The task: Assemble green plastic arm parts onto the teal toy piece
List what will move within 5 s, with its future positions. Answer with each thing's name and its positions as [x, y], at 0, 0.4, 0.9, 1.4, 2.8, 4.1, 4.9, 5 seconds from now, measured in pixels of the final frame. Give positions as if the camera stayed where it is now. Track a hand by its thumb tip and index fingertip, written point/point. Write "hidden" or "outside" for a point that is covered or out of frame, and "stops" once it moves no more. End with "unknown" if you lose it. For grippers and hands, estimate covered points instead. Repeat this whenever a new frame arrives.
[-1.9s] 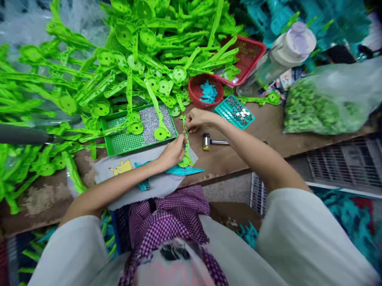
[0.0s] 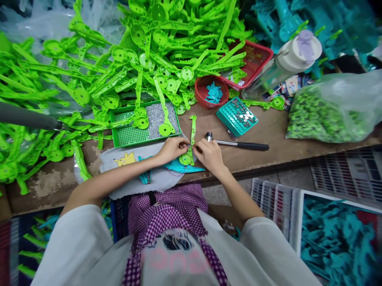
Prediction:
left hand: [187, 149]/[190, 145] [190, 146]/[191, 143] [188, 148]/[194, 141] [188, 149]/[193, 143] [192, 146]/[191, 148] [191, 147]/[191, 147] [191, 152]/[191, 153] [192, 153]/[191, 154]
right hand: [194, 146]/[194, 149] [195, 146]/[194, 148] [194, 147]/[195, 148] [195, 147]/[195, 149] [194, 149]/[190, 142] [191, 149]/[194, 145] [196, 146]/[194, 144] [201, 142]/[199, 143]

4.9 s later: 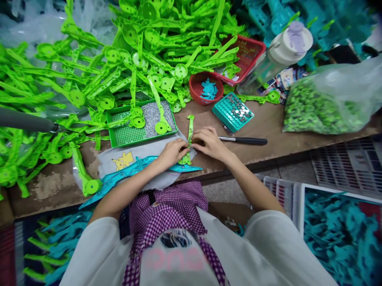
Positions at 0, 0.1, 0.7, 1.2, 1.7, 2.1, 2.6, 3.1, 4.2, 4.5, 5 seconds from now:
small hammer with black grip: [234, 140] [234, 140] [242, 137] stops
left hand: [188, 149]/[189, 150] [189, 149]/[188, 151] [189, 149]/[188, 152] [190, 149]/[189, 151] [189, 149]/[190, 151] [153, 170]/[158, 167] [185, 148]/[186, 150] [184, 155]/[188, 151] [181, 152]/[188, 149] [182, 151]/[188, 151] [182, 151]/[187, 153]
right hand: [192, 143]/[191, 141] [198, 139]/[196, 139] [197, 137]/[192, 136] [197, 137]/[191, 135] [192, 145]/[186, 140] [189, 143]/[185, 142] stops

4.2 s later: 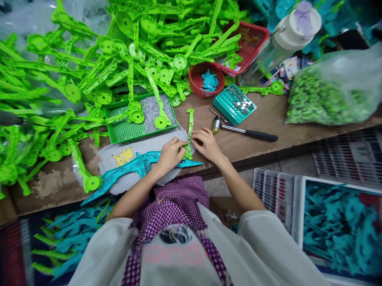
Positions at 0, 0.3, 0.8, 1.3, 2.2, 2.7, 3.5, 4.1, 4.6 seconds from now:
left hand: [181, 147]/[189, 144] [182, 146]/[188, 146] [183, 146]/[187, 148] [183, 147]/[187, 147] [182, 146]/[187, 147] [180, 156]/[185, 151] [175, 156]/[184, 153] [174, 155]/[184, 152] [170, 158]/[180, 156]

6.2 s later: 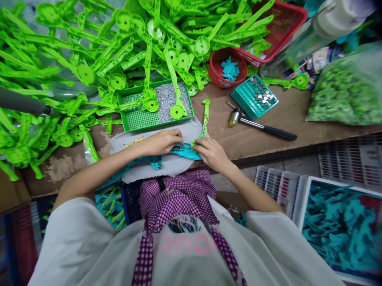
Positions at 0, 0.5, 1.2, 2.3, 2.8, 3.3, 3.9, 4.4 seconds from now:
left hand: [175, 144]/[183, 148] [175, 143]/[182, 150] [178, 146]/[180, 151] [181, 141]/[188, 144] [184, 146]/[190, 144] [188, 147]/[193, 141] [196, 142]/[199, 138] [195, 142]/[198, 137]
right hand: [197, 150]/[192, 149] [196, 150]/[191, 150] [192, 155]/[184, 151] [219, 112]/[212, 110] [209, 140]/[200, 137] [204, 137]/[203, 137] [203, 136]/[202, 136] [204, 136]/[203, 131]

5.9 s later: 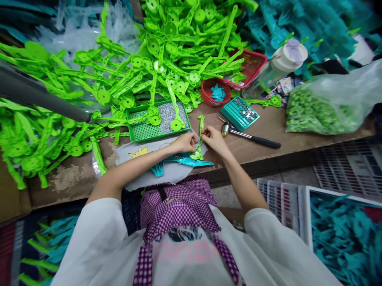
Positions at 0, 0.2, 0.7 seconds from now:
left hand: [192, 152]/[195, 144] [192, 152]/[196, 144] [182, 145]/[186, 143]
right hand: [200, 137]/[200, 134] [200, 136]/[200, 134] [195, 150]/[193, 150]

